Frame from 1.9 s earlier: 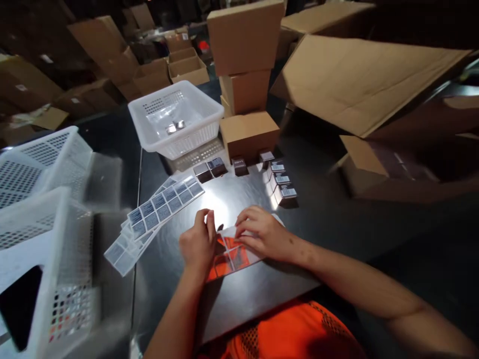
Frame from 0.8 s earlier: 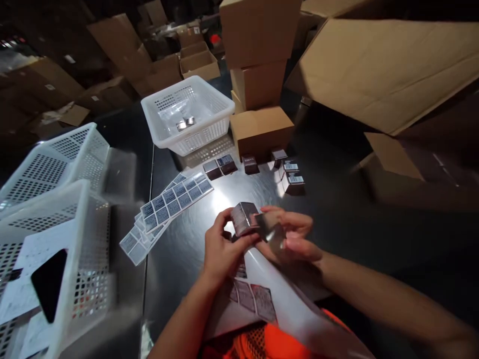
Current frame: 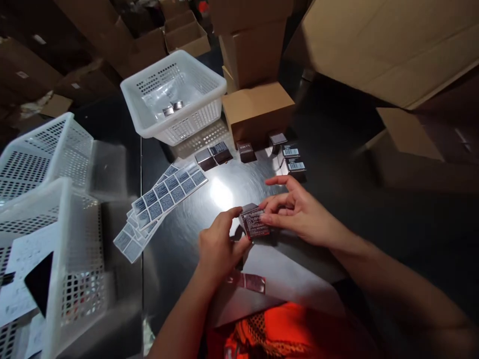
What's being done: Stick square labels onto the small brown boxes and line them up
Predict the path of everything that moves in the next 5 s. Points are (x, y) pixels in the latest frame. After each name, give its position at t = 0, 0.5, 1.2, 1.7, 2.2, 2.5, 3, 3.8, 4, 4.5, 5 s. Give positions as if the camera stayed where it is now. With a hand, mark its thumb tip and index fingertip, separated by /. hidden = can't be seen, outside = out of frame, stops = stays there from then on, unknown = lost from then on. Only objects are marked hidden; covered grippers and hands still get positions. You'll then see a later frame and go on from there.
white label backing sheet: (281, 282) (281, 278) (284, 277) (261, 242) (253, 242) (249, 263) (289, 267) (289, 269) stops
small brown box: (254, 222) (255, 223) (257, 225) (221, 203) (218, 201) (224, 207) (254, 218) stops
square printed label: (256, 223) (256, 225) (258, 226) (221, 201) (217, 198) (218, 210) hidden hidden hidden hidden hidden
square printed label: hidden hidden hidden (244, 255) (244, 272) (245, 288) (260, 218) (258, 223) stops
left hand: (247, 229)/(239, 211) (249, 228)/(242, 211) (250, 233)/(244, 213) (221, 212)/(206, 198) (225, 208)/(207, 191) (229, 214)/(214, 201) (246, 229)/(240, 206) (247, 232)/(245, 208) stops
right hand: (262, 218)/(267, 186) (260, 219)/(265, 188) (258, 214)/(270, 182) (246, 256)/(235, 239) (247, 249)/(245, 258) (258, 292)/(258, 292) (266, 210)/(270, 177) (261, 218)/(270, 184) stops

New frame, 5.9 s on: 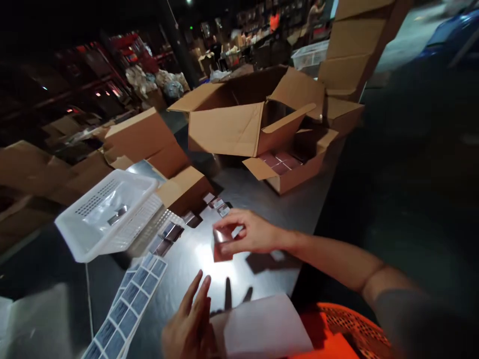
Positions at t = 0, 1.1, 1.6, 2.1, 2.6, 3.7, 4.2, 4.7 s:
white label backing sheet: (258, 327) (229, 296) (210, 290) (186, 311) (216, 285) (240, 314) (244, 346) (233, 330)
small brown box: (225, 211) (225, 211) (225, 211) (225, 211) (225, 211) (226, 214) (203, 248) (198, 276)
square printed label: hidden hidden hidden hidden (193, 306) (215, 191) (191, 212) (188, 269)
left hand: (197, 305)/(206, 279) (173, 288)/(165, 268) (153, 294)/(143, 281) (142, 310)/(137, 292) (150, 293)/(159, 286) (167, 289)/(171, 286) (196, 278)/(190, 270) (191, 290)/(175, 274)

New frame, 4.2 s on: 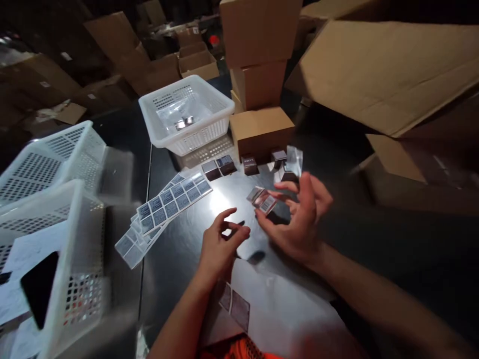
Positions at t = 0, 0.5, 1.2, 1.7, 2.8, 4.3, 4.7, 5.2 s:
white label backing sheet: (277, 311) (278, 297) (277, 305) (277, 304) (275, 304) (261, 236) (241, 250) (275, 262)
small brown box: (263, 202) (239, 219) (249, 229) (249, 230) (249, 226) (207, 205) (205, 200) (241, 226)
square printed label: (294, 161) (259, 216) (250, 228) (251, 228) (250, 226) (206, 203) (202, 199) (238, 212)
square printed label: hidden hidden hidden hidden hidden hidden (243, 280) (264, 206)
left hand: (248, 224)/(236, 211) (237, 229)/(232, 208) (243, 236)/(243, 213) (241, 237)/(244, 214) (244, 234)/(244, 214) (215, 207)/(197, 201) (215, 207)/(197, 198) (238, 241)/(233, 214)
right hand: (264, 206)/(306, 172) (265, 208)/(271, 202) (251, 223)/(261, 196) stops

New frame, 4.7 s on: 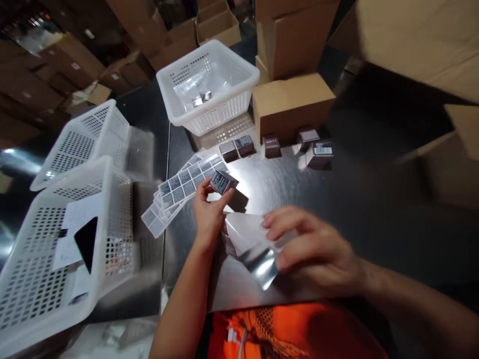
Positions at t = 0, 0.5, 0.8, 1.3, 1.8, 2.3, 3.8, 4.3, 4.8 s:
white label backing sheet: (258, 235) (295, 252) (299, 299) (296, 298) (297, 299) (298, 296) (297, 267) (272, 225) (260, 188)
small brown box: (222, 182) (261, 211) (271, 214) (269, 214) (269, 214) (269, 214) hidden hidden hidden
square printed label: (219, 182) (257, 197) hidden hidden hidden hidden hidden hidden hidden
square printed label: (263, 268) (292, 193) (276, 217) (272, 215) (272, 215) (272, 216) hidden hidden hidden
left hand: (233, 190)/(214, 180) (256, 226)/(252, 199) (262, 229)/(259, 202) (264, 229)/(261, 203) (264, 228)/(262, 203) (267, 228)/(263, 203) (248, 201)/(241, 191) (220, 186)/(216, 181) (215, 183)/(223, 187)
right hand: (279, 259)/(276, 263) (303, 190)/(314, 186) (282, 209)/(295, 178) (278, 210)/(293, 179) stops

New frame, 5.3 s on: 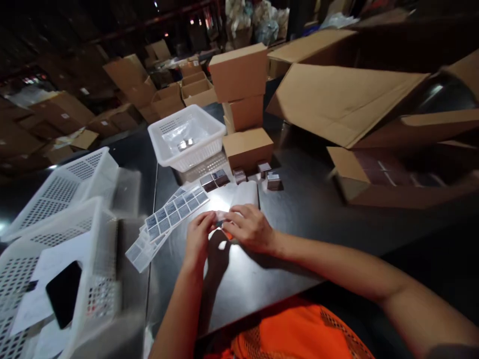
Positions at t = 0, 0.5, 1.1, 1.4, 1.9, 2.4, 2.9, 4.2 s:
white label backing sheet: (236, 204) (249, 231) (265, 280) (267, 286) (264, 289) (262, 288) (263, 290) (266, 220)
small brown box: (273, 182) (275, 181) (239, 217) (246, 221) (253, 225) (254, 225) (253, 225) (222, 209)
square printed label: (222, 217) (280, 155) (250, 208) (260, 207) (254, 219) (254, 219) (253, 221) (222, 205)
left hand: (219, 212)/(218, 216) (217, 212)/(218, 216) (247, 223)/(235, 205) (252, 227)/(241, 209) (255, 230)/(249, 212) (256, 229)/(250, 211) (254, 231)/(248, 212) (229, 211)/(214, 204)
right hand: (224, 229)/(223, 232) (276, 185)/(282, 153) (257, 223)/(259, 209) (265, 202)/(267, 198) (257, 216)/(261, 196) (257, 217)/(261, 197) (255, 217)/(262, 198) (236, 238)/(232, 231)

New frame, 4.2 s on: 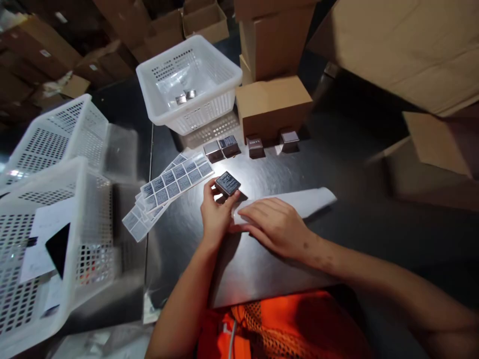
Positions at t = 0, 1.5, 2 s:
white label backing sheet: (284, 207) (306, 257) (304, 260)
small brown box: (228, 185) (271, 209) (271, 210)
square printed label: (238, 227) (277, 210) (277, 211)
left hand: (237, 191)/(218, 180) (269, 223)/(258, 198) (270, 224)/(259, 200)
right hand: (244, 225)/(239, 217) (285, 205)/(289, 176) (284, 206)/(289, 178)

